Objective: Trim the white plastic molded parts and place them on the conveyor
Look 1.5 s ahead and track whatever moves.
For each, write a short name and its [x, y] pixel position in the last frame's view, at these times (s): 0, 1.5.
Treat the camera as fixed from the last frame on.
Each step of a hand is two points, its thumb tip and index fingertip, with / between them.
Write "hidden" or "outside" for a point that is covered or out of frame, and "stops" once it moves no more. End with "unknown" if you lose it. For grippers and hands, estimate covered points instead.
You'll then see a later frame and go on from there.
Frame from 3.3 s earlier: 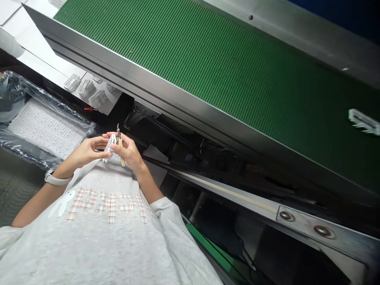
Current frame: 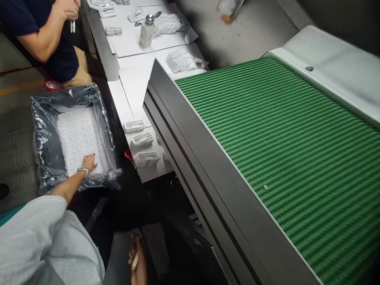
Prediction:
cutting pliers with beige handles: [135, 258] [141, 243]
left hand: [98, 162]/[96, 156] [122, 185]/[119, 176]
right hand: [139, 236]/[136, 232] [137, 231]/[141, 224]

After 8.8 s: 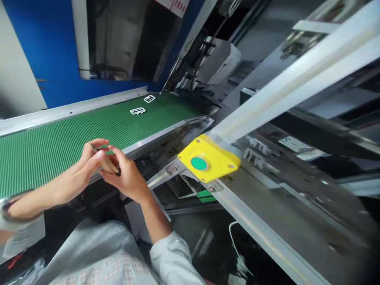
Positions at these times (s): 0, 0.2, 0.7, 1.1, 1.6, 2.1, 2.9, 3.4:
cutting pliers with beige handles: [108, 162] [138, 129] [163, 123] [164, 123] [165, 124] [129, 135] [73, 239] [100, 284]
white molded plastic frame: [138, 111] [138, 111] [139, 116] [151, 103] [152, 98] [91, 154] outside outside
white molded plastic frame: [150, 98] [150, 98] [150, 98] [152, 98] [154, 94] [104, 123] outside outside
right hand: [96, 173]/[99, 149] [130, 136]/[133, 130] [157, 121]/[160, 120] [158, 123]/[160, 121] [159, 124]/[161, 122] [117, 141]/[118, 143] [55, 265]/[67, 257] outside

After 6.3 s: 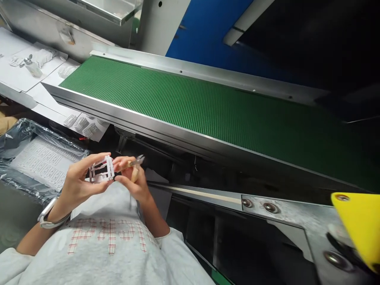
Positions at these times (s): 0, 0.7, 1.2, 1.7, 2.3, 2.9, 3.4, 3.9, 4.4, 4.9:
cutting pliers with beige handles: [135, 165] [143, 169] [139, 172] [137, 178] [134, 172] [118, 177] [117, 176] [117, 173] [118, 172] [120, 171]
white molded plastic frame: [101, 170] [102, 175] [97, 176] [95, 177] [93, 176] [88, 172] [89, 172] [90, 170] [91, 168] [93, 167]
white molded plastic frame: [103, 171] [103, 176] [98, 176] [96, 178] [94, 177] [89, 174] [90, 174] [91, 171] [92, 169] [94, 168]
left hand: [111, 176]/[112, 157] [111, 180]/[112, 161] [108, 180]/[110, 160] [107, 182]/[110, 162] [104, 184]/[100, 165] [99, 182]/[97, 162] [100, 183]/[99, 162] [100, 181]/[99, 159] [102, 179]/[102, 159] [104, 177]/[103, 157]
right hand: [112, 182]/[118, 168] [115, 172]/[124, 168] [110, 176]/[121, 168] [111, 179]/[119, 177] [105, 177]/[116, 172] [109, 185]/[114, 168] [110, 183]/[114, 166] [111, 180]/[115, 164] [112, 179]/[114, 163] [115, 175]/[116, 164]

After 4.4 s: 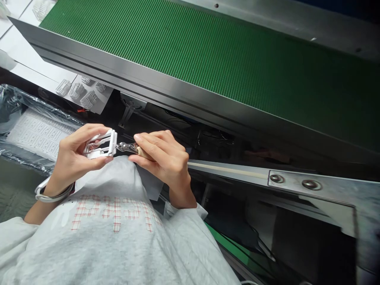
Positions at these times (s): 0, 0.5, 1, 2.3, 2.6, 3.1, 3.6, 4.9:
cutting pliers with beige handles: [134, 149] [136, 147] [147, 145] [148, 161] [148, 161] [146, 160] [143, 158] [141, 155]
white molded plastic frame: [101, 145] [103, 143] [104, 148] [117, 157] [117, 157] [115, 156] [112, 153] [101, 160]
white molded plastic frame: [102, 146] [104, 145] [105, 149] [118, 158] [119, 159] [116, 157] [113, 155] [104, 162]
left hand: [115, 157]/[113, 133] [117, 155]/[114, 131] [118, 161]/[119, 132] [129, 175]/[128, 138] [129, 175]/[128, 139] [127, 172]/[125, 139] [125, 172]/[125, 134] [116, 191]/[118, 137]
right hand: [127, 157]/[130, 138] [130, 152]/[131, 139] [138, 150]/[142, 138] [140, 166]/[143, 149] [141, 170]/[144, 150] [141, 167]/[142, 150] [137, 164]/[138, 149] [136, 159]/[139, 150]

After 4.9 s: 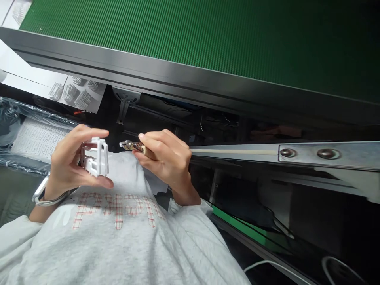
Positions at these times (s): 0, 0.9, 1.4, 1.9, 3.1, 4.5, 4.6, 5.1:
cutting pliers with beige handles: [138, 147] [140, 145] [135, 140] [134, 140] [131, 138] [134, 139] [134, 139] [145, 127]
white molded plastic frame: [95, 157] [105, 131] [106, 127] [106, 127] [104, 126] [105, 129] stops
white molded plastic frame: [98, 158] [106, 134] [107, 129] [107, 129] [106, 128] [107, 131] stops
left hand: [116, 186]/[109, 131] [121, 143]/[106, 107] [114, 132]/[103, 105] [114, 132]/[104, 105] [112, 130]/[105, 105] [116, 134]/[104, 109] [116, 134]/[104, 108] [121, 141]/[107, 110]
right hand: [133, 152]/[135, 142] [132, 150]/[134, 139] [130, 147]/[134, 135] [130, 147]/[134, 137] [128, 146]/[131, 135] [132, 147]/[131, 133] [132, 146]/[132, 135] [142, 137]/[138, 129]

